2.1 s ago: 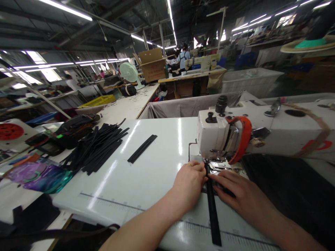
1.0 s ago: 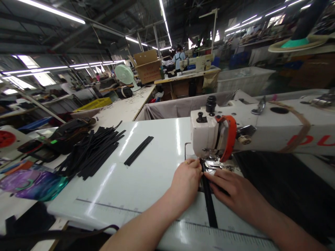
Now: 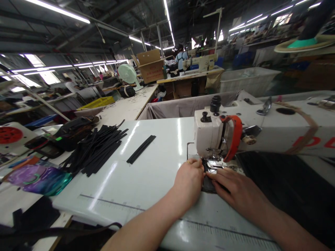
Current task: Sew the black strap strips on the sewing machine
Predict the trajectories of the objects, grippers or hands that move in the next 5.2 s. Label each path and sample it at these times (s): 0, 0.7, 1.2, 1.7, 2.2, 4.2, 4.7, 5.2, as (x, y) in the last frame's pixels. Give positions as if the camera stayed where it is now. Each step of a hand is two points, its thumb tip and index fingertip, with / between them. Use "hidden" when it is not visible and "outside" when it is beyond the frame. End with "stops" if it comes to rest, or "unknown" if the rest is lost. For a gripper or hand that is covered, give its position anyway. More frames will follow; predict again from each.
black strap strip: (205, 166) (204, 164) (186, 144) (192, 207) (192, 212) (127, 152) stops
black strap strip: hidden hidden hidden hidden hidden (212, 191) (203, 182) (207, 187)
left hand: (206, 171)/(206, 176) (202, 171)/(204, 175) (189, 153)/(190, 157) (216, 218)/(209, 203) (213, 220)/(218, 210) (215, 171)/(211, 172) (197, 164)/(201, 165) (201, 169)/(204, 175)
right hand: (215, 180)/(207, 176) (217, 179)/(207, 174) (216, 187)/(206, 183) (214, 194)/(213, 190) (217, 189)/(216, 194) unknown

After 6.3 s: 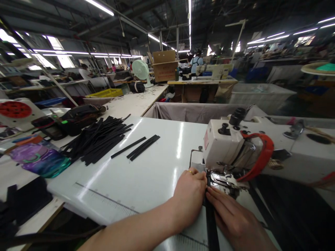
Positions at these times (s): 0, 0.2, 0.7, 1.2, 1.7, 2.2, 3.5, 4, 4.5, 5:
black strap strip: (211, 223) (212, 225) (212, 223) (212, 203) (209, 185) (209, 177) (204, 204) (209, 208) (210, 196) (209, 179)
left hand: (206, 184)/(208, 189) (206, 184)/(208, 187) (212, 188)/(209, 182) (208, 180)/(209, 189) (208, 181)/(209, 189) (209, 182)/(209, 189) (207, 190)/(206, 194) (209, 189)/(207, 194) (209, 184)/(209, 186) (210, 186)/(210, 186)
right hand: (219, 206)/(206, 195) (217, 207)/(205, 194) (220, 205)/(206, 192) (221, 202)/(210, 202) (223, 200)/(209, 198) (224, 194)/(209, 186) (216, 198)/(209, 193) (218, 199)/(211, 195) (218, 216)/(215, 222) (218, 199)/(211, 196)

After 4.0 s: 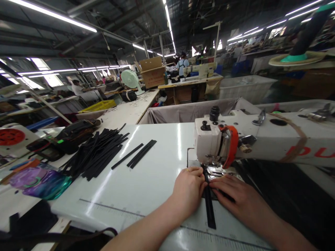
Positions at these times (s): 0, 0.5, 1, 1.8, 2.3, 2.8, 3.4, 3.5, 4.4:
black strap strip: (208, 199) (208, 188) (205, 173) (204, 168) stops
left hand: (206, 182)/(206, 187) (206, 177)/(207, 179) (207, 179)/(207, 179) (207, 178)/(208, 177) (207, 177)/(208, 176) (206, 178)/(207, 177) (206, 176)/(206, 179) stops
right hand: (215, 189)/(208, 187) (216, 204)/(214, 210) (215, 189)/(209, 188) (216, 184)/(206, 177) stops

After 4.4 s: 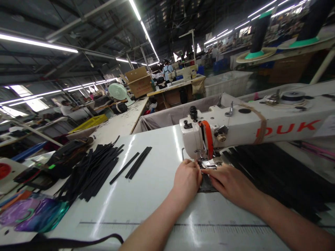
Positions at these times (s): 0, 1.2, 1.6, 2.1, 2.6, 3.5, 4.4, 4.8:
black strap strip: (200, 165) (149, 161) stops
black strap strip: hidden (222, 208) (213, 203) (210, 202) (212, 204) (201, 174) (199, 166) (199, 166)
left hand: (201, 170)/(202, 175) (208, 171)/(207, 170) (198, 169)/(198, 170) (200, 169)/(201, 175) (199, 167)/(200, 176) (199, 167)/(201, 171) (198, 165)/(200, 171) (196, 166)/(199, 169)
right hand: (212, 176)/(203, 173) (216, 182)/(210, 183) (217, 187)/(199, 181) (215, 186)/(199, 178) (212, 183)/(198, 176) (212, 185)/(205, 190) (212, 178)/(201, 174) (213, 179)/(201, 177)

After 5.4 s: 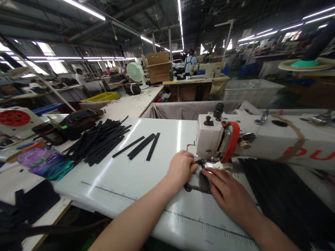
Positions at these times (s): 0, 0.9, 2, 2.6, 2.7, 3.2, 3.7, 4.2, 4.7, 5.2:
black strap strip: (198, 164) (204, 192) (204, 176) (203, 165) (203, 166) (203, 165) (203, 164) (192, 139) (165, 146) (165, 146)
black strap strip: hidden hidden hidden hidden hidden hidden hidden (247, 171) (215, 209) (201, 205)
left hand: (195, 162)/(194, 166) (203, 181)/(201, 181) (202, 173)/(203, 174) (202, 173)/(204, 176) (202, 172)/(204, 176) (203, 170)/(204, 174) (203, 170)/(203, 175) (197, 159)/(199, 163) (207, 169)/(204, 175) (201, 171)/(200, 175)
right hand: (213, 181)/(201, 172) (209, 184)/(203, 181) (210, 188)/(206, 191) (212, 179)/(203, 172) (212, 179)/(203, 171) (212, 179)/(203, 171) (212, 179)/(203, 172) (250, 175)/(249, 177) (212, 183)/(205, 180) (214, 189)/(200, 180)

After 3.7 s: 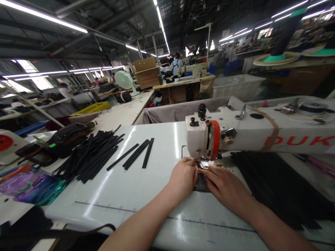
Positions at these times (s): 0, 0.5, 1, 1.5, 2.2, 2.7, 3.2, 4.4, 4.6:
black strap strip: (198, 164) (186, 140) (160, 151) stops
black strap strip: hidden (240, 164) (215, 207) (201, 205) (206, 205) (207, 202) (201, 182) (199, 166) (198, 166)
left hand: (199, 169)/(200, 174) (193, 159)/(195, 163) (202, 168)/(200, 175) (198, 171)/(197, 175) (198, 169)/(197, 174) (198, 167)/(198, 173) (197, 167)/(200, 172) (198, 169)/(200, 175) (196, 167)/(198, 169)
right hand: (208, 177)/(200, 172) (243, 168)/(243, 170) (208, 182)/(202, 180) (210, 187)/(197, 180) (206, 183)/(198, 177) (206, 182)/(198, 177) (212, 184)/(203, 186) (210, 179)/(200, 175) (211, 179)/(201, 175)

